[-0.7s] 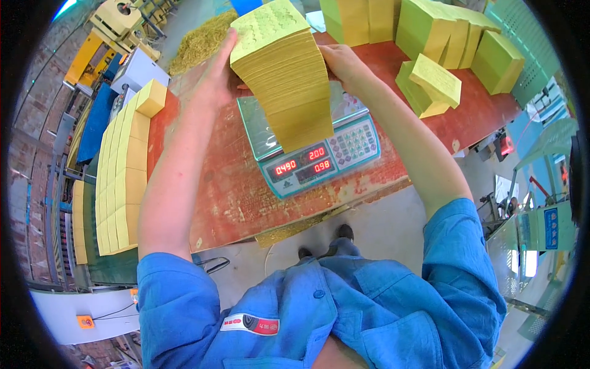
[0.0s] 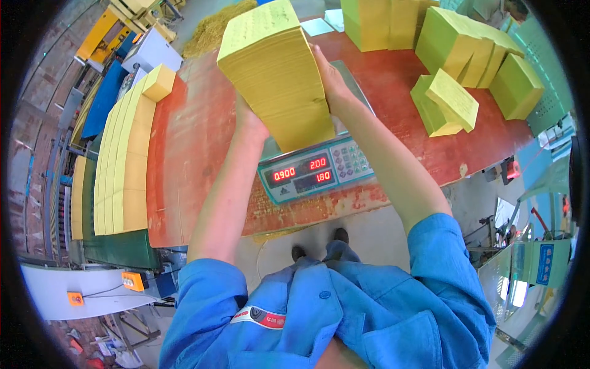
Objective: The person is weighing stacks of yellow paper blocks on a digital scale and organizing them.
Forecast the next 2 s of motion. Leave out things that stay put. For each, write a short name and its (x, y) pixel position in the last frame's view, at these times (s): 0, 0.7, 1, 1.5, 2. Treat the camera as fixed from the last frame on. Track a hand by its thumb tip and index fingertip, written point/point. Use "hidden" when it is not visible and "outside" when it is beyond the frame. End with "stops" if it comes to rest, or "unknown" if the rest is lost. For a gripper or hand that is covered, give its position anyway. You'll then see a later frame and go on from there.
tall stack of yellow paper: (278, 78) (287, 96) stops
left hand: (250, 68)/(271, 63) (218, 214)/(201, 205) (220, 215)/(203, 207) (183, 138)/(179, 121) (248, 64)/(250, 63)
right hand: (315, 44)/(296, 53) (410, 154)/(407, 146) (409, 156)/(407, 148) (409, 159)/(408, 153) (417, 168)/(419, 157)

